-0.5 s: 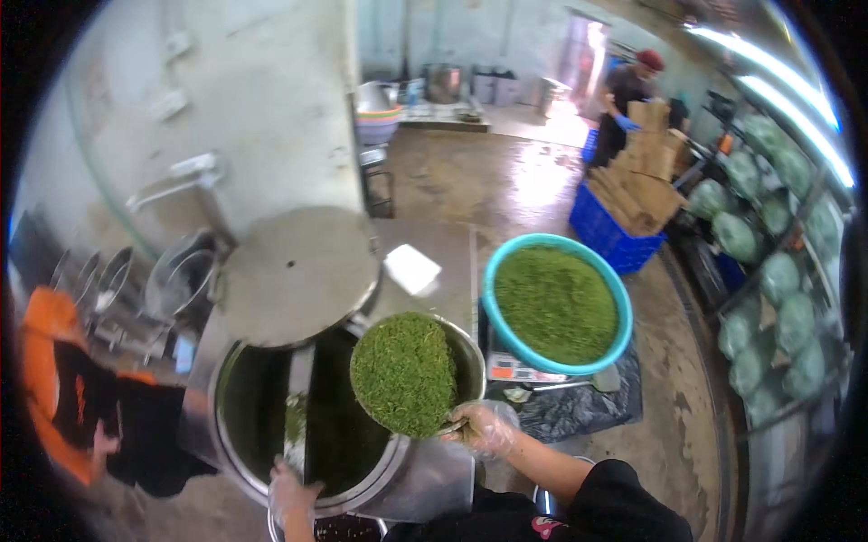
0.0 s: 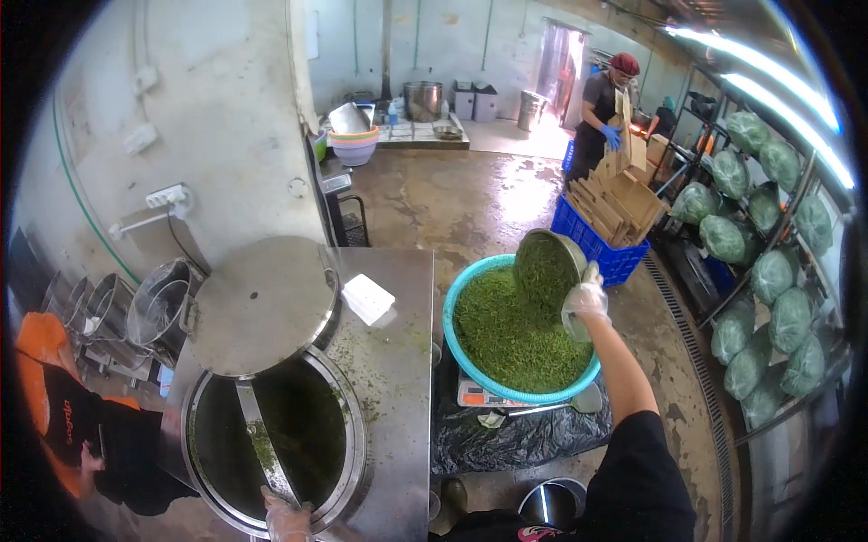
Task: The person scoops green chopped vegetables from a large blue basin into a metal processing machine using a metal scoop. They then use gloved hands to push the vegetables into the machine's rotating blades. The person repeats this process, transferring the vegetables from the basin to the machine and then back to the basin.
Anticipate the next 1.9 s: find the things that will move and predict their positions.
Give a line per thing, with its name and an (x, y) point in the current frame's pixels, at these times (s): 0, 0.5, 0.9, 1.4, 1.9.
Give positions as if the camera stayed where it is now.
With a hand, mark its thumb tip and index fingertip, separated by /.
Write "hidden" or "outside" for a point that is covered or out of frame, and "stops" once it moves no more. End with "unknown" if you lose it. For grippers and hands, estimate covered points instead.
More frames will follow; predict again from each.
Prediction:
steel scoop bowl: (549, 270) (558, 238) (440, 325) (379, 344) (371, 357)
machine drum with flat metal crossbar: (263, 440) (259, 440) (273, 426) (264, 447) (264, 447)
left hand: (313, 511)/(257, 489) (324, 499)/(272, 487) (325, 490)/(282, 483) (346, 495)/(320, 480) (476, 422)/(463, 418)
right hand: (577, 287)/(591, 264) (590, 257)/(594, 220) (467, 375)/(465, 360) (407, 366)/(406, 371) (539, 302)/(547, 276)

